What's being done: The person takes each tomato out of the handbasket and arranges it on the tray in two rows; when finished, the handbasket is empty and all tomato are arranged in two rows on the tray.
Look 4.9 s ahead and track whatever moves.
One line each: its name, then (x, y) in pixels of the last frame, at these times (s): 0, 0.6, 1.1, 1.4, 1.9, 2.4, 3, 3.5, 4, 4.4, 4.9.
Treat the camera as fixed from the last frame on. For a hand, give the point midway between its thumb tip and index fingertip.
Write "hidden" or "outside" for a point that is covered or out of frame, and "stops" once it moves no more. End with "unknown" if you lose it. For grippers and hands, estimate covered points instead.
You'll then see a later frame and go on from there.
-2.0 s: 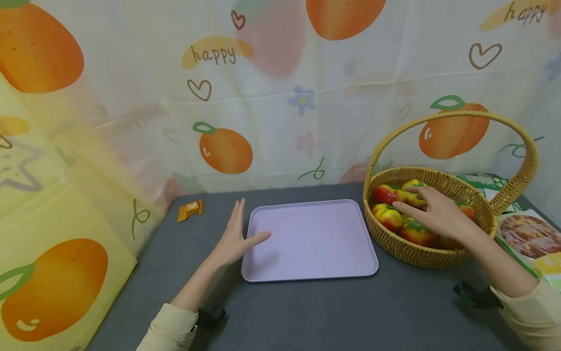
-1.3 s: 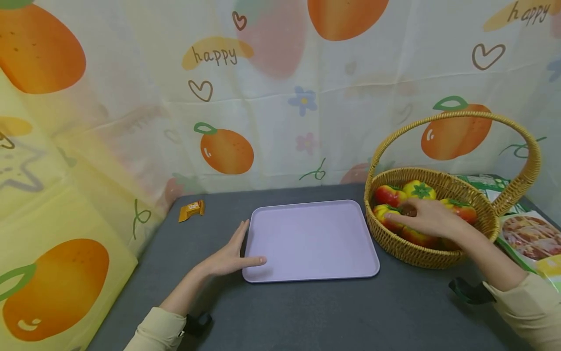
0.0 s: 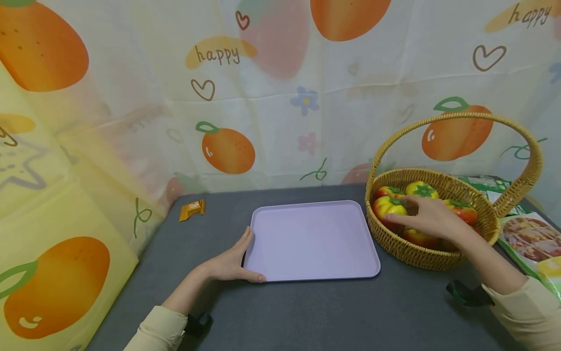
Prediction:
yellow-red tomato: (389, 210) (386, 203) (360, 202) (340, 206) (313, 212) (291, 214) (273, 214) (270, 214) stops
right hand: (387, 208) (384, 200) (358, 201) (336, 206) (308, 212) (287, 213) (269, 212) (265, 213) (264, 213) (263, 213) (269, 210)

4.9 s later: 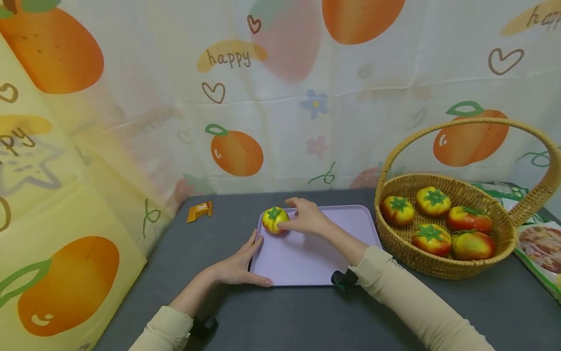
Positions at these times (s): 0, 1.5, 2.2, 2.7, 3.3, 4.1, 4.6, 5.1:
right hand: (277, 213) (341, 204) (384, 198) (387, 200) stops

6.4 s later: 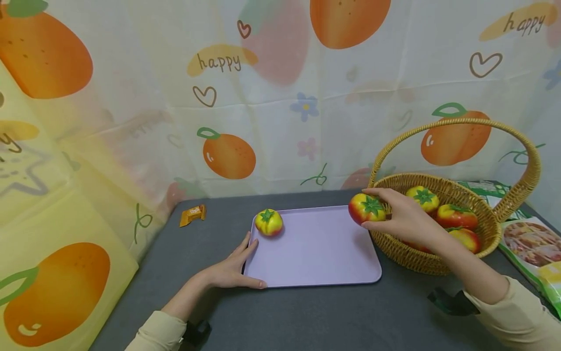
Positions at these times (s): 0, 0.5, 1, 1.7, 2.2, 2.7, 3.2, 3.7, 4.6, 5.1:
yellow-red tomato: (366, 210) (350, 213) (338, 217) (318, 219) (308, 218) (302, 218) (301, 217) stops
right hand: (357, 207) (340, 211) (329, 216) (309, 218) (299, 217) (294, 216) (293, 216) (295, 216) (310, 214) (329, 212)

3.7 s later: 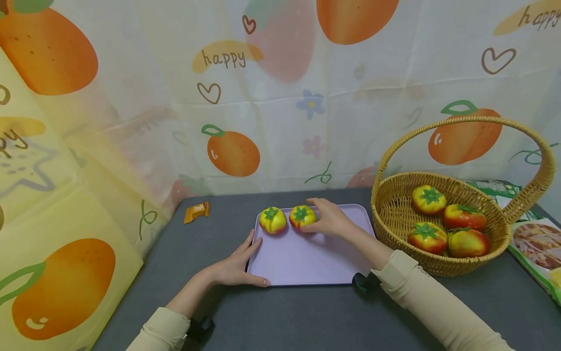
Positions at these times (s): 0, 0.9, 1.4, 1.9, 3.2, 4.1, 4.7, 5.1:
red-yellow tomato: (427, 238) (427, 238) (427, 238) hidden (427, 236) (419, 231) (409, 216) (397, 210)
right hand: (299, 214) (314, 213) (334, 211) (363, 210) (406, 231) (402, 226) (398, 208) (388, 203)

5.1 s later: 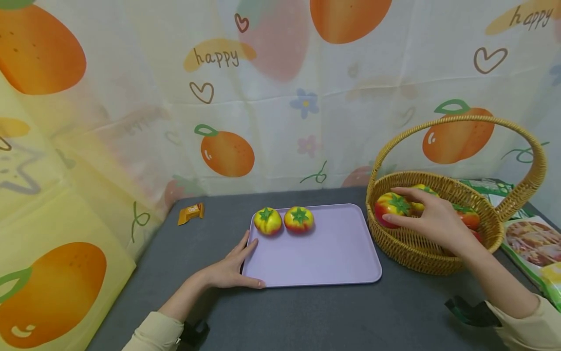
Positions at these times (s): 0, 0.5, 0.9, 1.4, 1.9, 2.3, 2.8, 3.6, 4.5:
red-yellow tomato: (392, 210) (372, 210) (357, 212) (340, 216) (334, 217) (331, 218) stops
right hand: (383, 203) (362, 204) (347, 205) (328, 211) (322, 212) stops

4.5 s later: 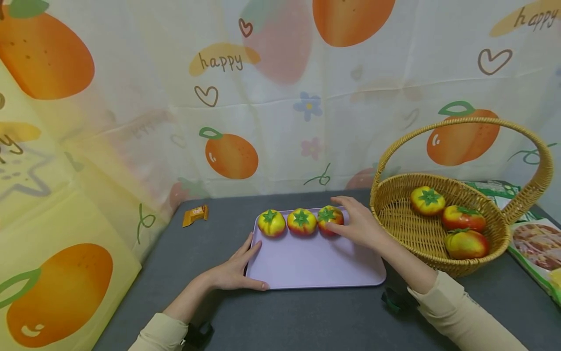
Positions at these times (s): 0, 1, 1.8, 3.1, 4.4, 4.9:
yellow-red tomato: (427, 201) (427, 201) (427, 201) (425, 199) (413, 205) (404, 209)
right hand: (324, 212) (363, 208) (412, 201) (415, 198) (402, 203) (393, 207)

